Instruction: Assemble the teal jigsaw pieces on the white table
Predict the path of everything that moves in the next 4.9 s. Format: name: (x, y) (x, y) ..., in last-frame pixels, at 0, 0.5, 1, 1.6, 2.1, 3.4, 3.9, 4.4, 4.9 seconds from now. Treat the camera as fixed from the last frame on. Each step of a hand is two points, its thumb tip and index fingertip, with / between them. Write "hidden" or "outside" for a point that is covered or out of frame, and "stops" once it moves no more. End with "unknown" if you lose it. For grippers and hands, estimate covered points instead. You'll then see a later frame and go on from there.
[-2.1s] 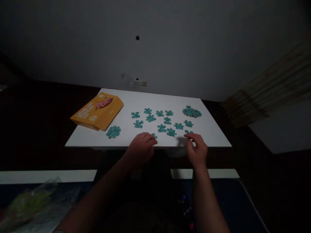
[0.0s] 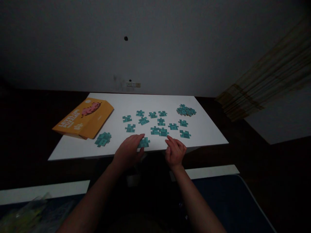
right hand: (168, 148)/(164, 141) (168, 147)/(165, 142) (177, 148)/(175, 140) (186, 137)/(186, 130) (186, 137)/(186, 132) (186, 137)/(183, 132) stops

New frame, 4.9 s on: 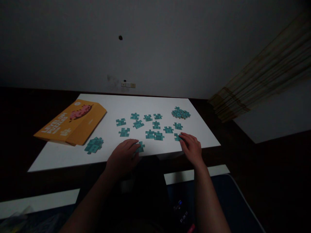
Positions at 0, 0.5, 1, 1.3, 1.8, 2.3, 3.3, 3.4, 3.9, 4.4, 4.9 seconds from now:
teal jigsaw piece: (159, 136) (159, 136) (159, 136) (158, 137) (151, 145) (147, 146) hidden hidden hidden hidden (167, 140)
teal jigsaw piece: (150, 135) (150, 135) (150, 135) (150, 135) (150, 135) (150, 135) (150, 135) (150, 135) (149, 136) (149, 136) (149, 144)
right hand: (182, 141)/(178, 136) (181, 141)/(178, 137) (162, 142)/(160, 135) (160, 142)/(158, 134) (154, 149)/(150, 143) (151, 149)/(146, 147) (154, 140)/(151, 134) (150, 139)/(148, 132) (151, 140)/(146, 132) (151, 141)/(145, 135) (150, 149)/(147, 141)

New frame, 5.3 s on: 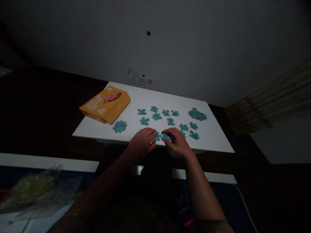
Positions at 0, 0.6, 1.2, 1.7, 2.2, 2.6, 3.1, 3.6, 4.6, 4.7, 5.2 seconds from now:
teal jigsaw piece: (156, 137) (157, 137) (158, 136) (157, 136) (158, 136) (157, 138) (157, 137) (157, 137) (146, 134) stops
teal jigsaw piece: (144, 121) (144, 121) (144, 121) (144, 121) (144, 121) (144, 121) (152, 124) (155, 126) (158, 125) stops
left hand: (154, 141)/(159, 137) (153, 140)/(158, 136) (153, 140)/(158, 136) (154, 141)/(158, 137) (155, 142)/(158, 138) (155, 143)/(157, 142) (154, 143)/(158, 140) (152, 142)/(158, 138) (144, 138)/(147, 135) stops
right hand: (165, 139)/(162, 133) (163, 140)/(160, 133) (163, 139)/(160, 133) (168, 137)/(164, 132) (163, 133)/(158, 131) (148, 125)/(144, 116) (156, 128)/(152, 118) (159, 129)/(156, 121) (161, 129)/(157, 126) (161, 129)/(157, 126) (161, 126)/(158, 124)

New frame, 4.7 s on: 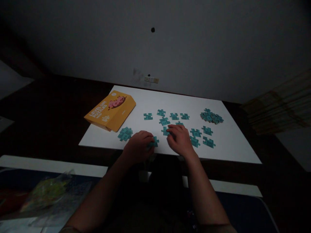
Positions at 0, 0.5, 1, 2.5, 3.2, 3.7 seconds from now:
teal jigsaw piece: (148, 116) (148, 116) (148, 116) (157, 140) stops
right hand: (170, 135)/(165, 131) (169, 132)/(166, 129) (159, 125)/(156, 119) (161, 139)/(158, 136) (161, 139)/(156, 139) (161, 139)/(156, 135)

